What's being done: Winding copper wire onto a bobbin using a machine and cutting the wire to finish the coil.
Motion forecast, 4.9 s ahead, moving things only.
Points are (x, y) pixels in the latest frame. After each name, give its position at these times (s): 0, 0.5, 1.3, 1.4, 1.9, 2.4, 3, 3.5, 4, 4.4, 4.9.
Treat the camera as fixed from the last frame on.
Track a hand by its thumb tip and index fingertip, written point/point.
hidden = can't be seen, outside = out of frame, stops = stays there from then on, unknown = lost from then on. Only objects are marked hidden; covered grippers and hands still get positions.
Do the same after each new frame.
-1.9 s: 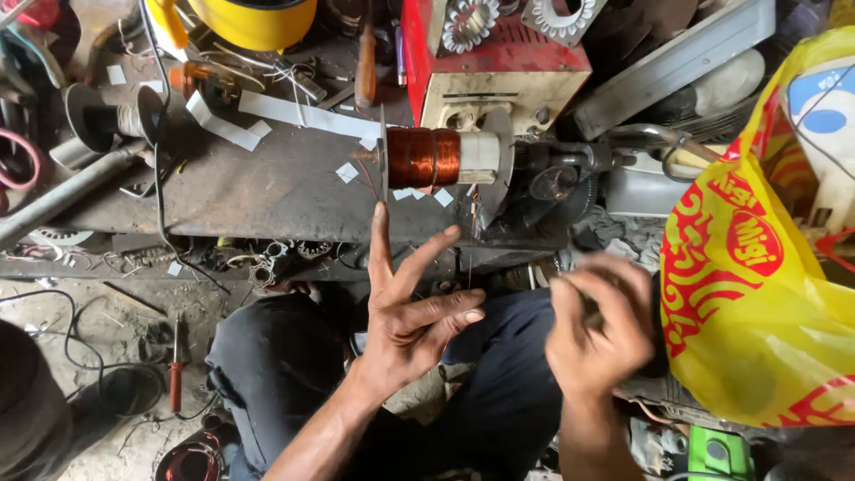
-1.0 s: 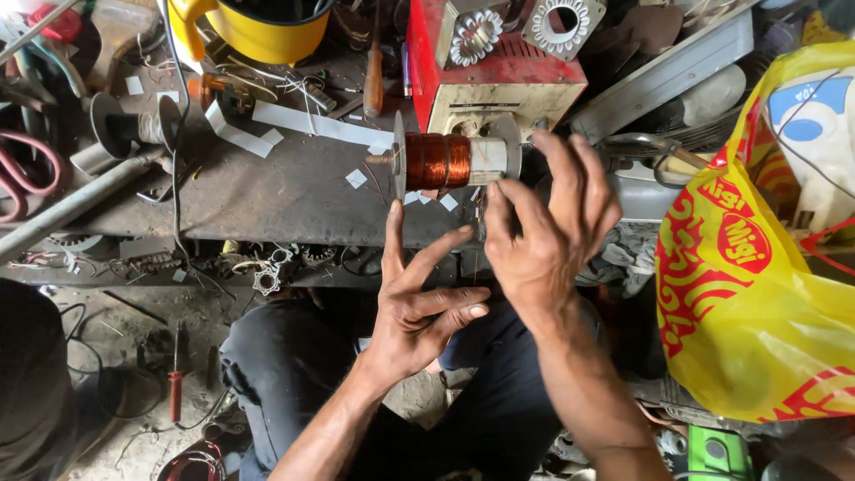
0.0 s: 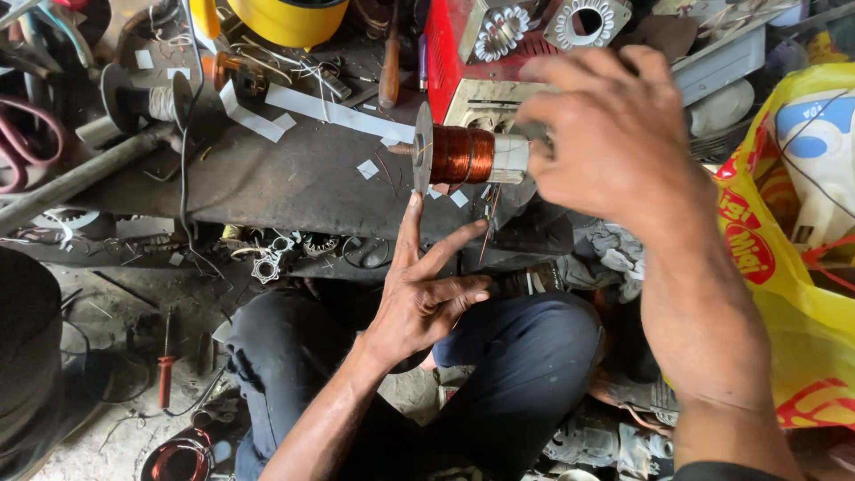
bobbin with copper coil: (470, 155) (470, 155) (439, 163) (440, 162) (439, 170) (436, 169) (433, 173) (439, 181) (436, 181) (437, 180) (455, 176)
winding machine crank handle: hidden (658, 175) (607, 208) (603, 218) (658, 217) (639, 232) (612, 180) (617, 250) (639, 170) (609, 188) (644, 240)
thin copper wire strand: (484, 249) (487, 245) (485, 226) (483, 224) (474, 224) stops
left hand: (489, 299)/(490, 286) (487, 295)/(495, 286) (491, 278)/(498, 267) (492, 272)/(492, 250) (466, 254)/(479, 256) (462, 253)/(474, 252) (462, 254)/(474, 253) (460, 254)/(472, 254) stops
right hand: (547, 149)/(531, 124) (646, 175)/(642, 143) (590, 207)/(586, 193) (588, 218)/(585, 205) (642, 222)/(648, 199) (640, 239)/(632, 216) (603, 198)/(601, 185) (632, 234)/(619, 219) (632, 197)/(625, 174) (608, 210)/(608, 202) (647, 233)/(640, 232)

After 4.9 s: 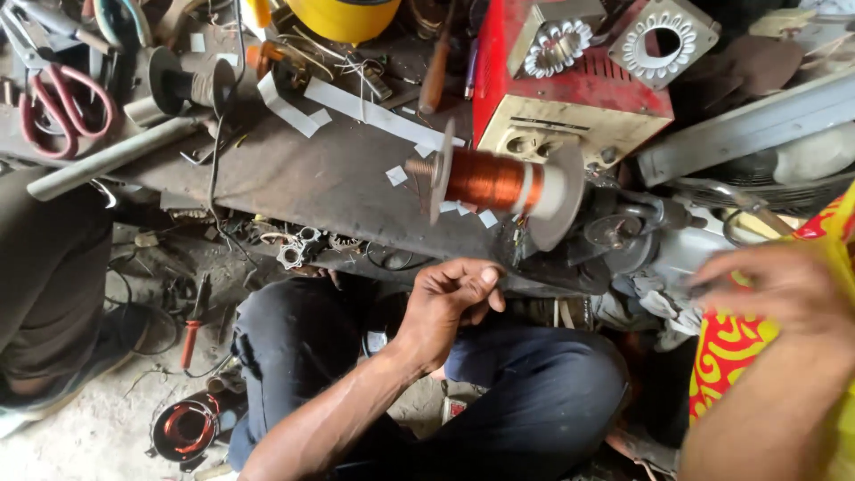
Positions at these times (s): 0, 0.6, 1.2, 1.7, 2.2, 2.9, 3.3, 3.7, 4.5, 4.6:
bobbin with copper coil: (502, 183) (481, 186) (492, 181) (530, 174) (549, 171) (489, 184) (488, 179) stops
winding machine crank handle: (708, 285) (665, 286) (680, 241) hidden hidden (672, 286) (747, 214) (698, 202) (663, 280) (748, 245)
right hand: (714, 278)/(705, 275) (671, 296)/(659, 275) (679, 256)/(662, 232) (728, 262)/(712, 236) (674, 274)/(669, 258) (678, 288)/(678, 286) (710, 243)/(718, 219) (692, 232)/(699, 207) (674, 290)/(660, 280) (714, 273)/(711, 246)

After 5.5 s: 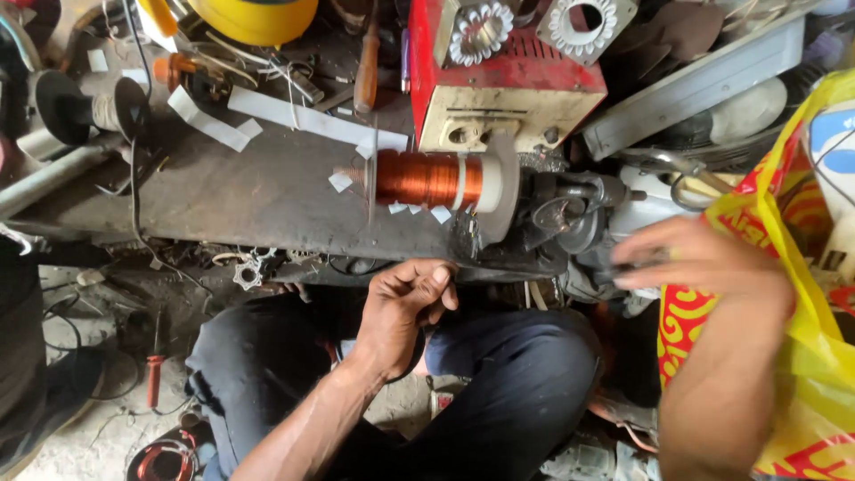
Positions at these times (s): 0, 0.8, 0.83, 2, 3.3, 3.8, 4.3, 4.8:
winding machine crank handle: (632, 263) (646, 173) (635, 189) (679, 243) (670, 238) (629, 207) (689, 213) (622, 222)
right hand: (631, 261)/(641, 264) (647, 201)/(644, 172) (628, 208)/(618, 183) (667, 256)/(655, 232) (661, 254)/(648, 231) (622, 222)/(619, 203) (668, 241)/(663, 219) (624, 237)/(609, 207)

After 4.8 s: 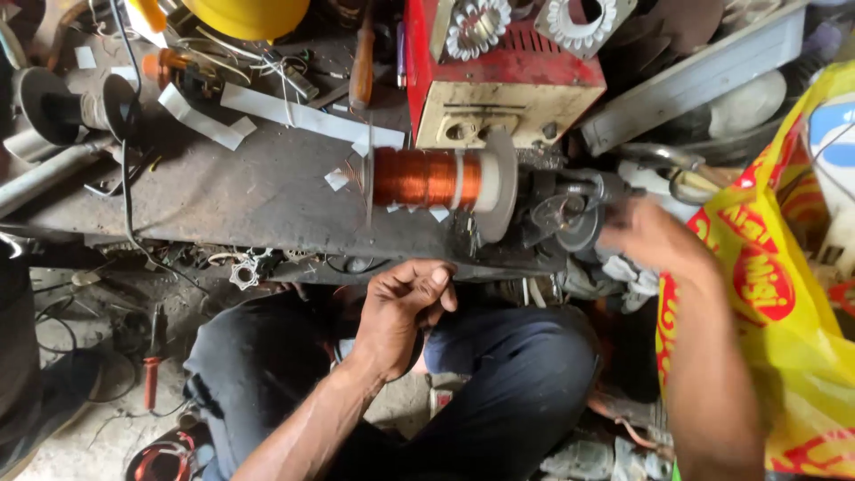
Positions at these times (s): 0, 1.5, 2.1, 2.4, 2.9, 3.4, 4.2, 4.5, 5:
winding machine crank handle: (616, 220) (686, 194) (643, 261) (619, 260) (638, 172) (627, 256) (663, 170) (685, 184) (612, 237)
right hand: (618, 235)/(603, 206) (678, 229)/(658, 204) (646, 267)/(632, 241) (621, 260)/(635, 261) (638, 200)/(643, 184) (629, 260)/(638, 260) (651, 204)/(647, 174) (667, 217)/(658, 200) (620, 248)/(611, 234)

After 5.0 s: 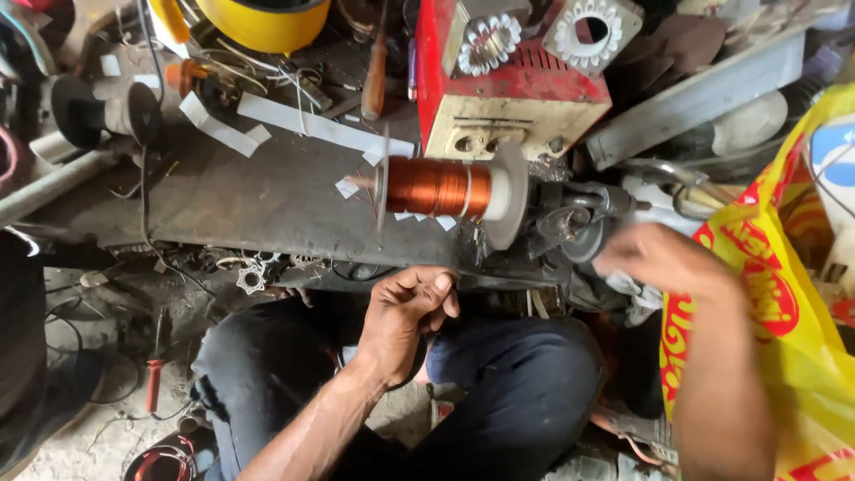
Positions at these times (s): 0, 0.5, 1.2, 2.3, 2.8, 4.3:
bobbin with copper coil: (445, 188) (441, 186) (436, 188) (484, 175) (448, 185) (436, 186)
winding machine crank handle: (616, 249) (689, 191) (656, 185) (620, 246) (696, 202) (618, 238)
right hand: (624, 259)/(615, 245) (674, 226)/(667, 208) (651, 208)/(650, 181) (631, 246)/(649, 259) (672, 234)/(664, 211) (624, 250)/(617, 235)

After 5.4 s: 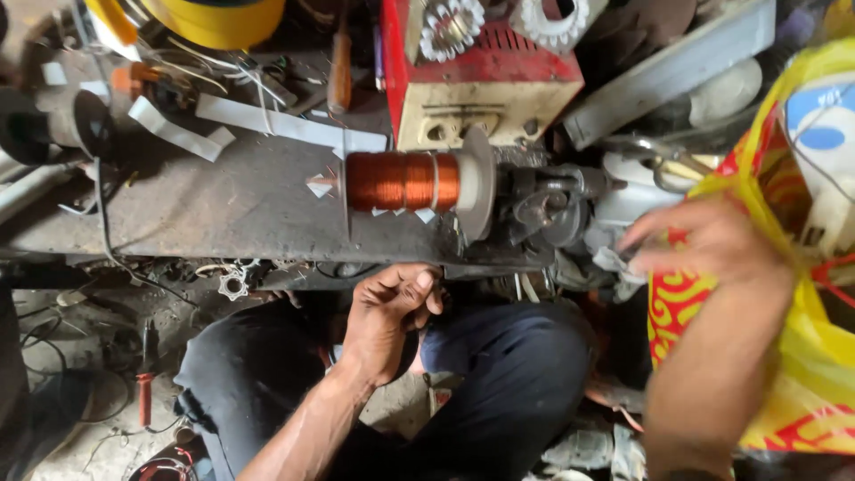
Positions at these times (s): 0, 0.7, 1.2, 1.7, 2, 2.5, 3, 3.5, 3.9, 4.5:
winding machine crank handle: (636, 247) (661, 219) (611, 202) (648, 237) (624, 260) (627, 167) (622, 250) (712, 161) (708, 161) (704, 164)
right hand: (633, 253)/(618, 233) (648, 240)/(636, 218) (596, 215)/(596, 200) (637, 251)/(623, 230) (628, 263)/(627, 254) (630, 201)/(634, 180) (623, 254)/(632, 248) (702, 170)/(724, 145) (702, 176)/(724, 152) (704, 181)/(721, 164)

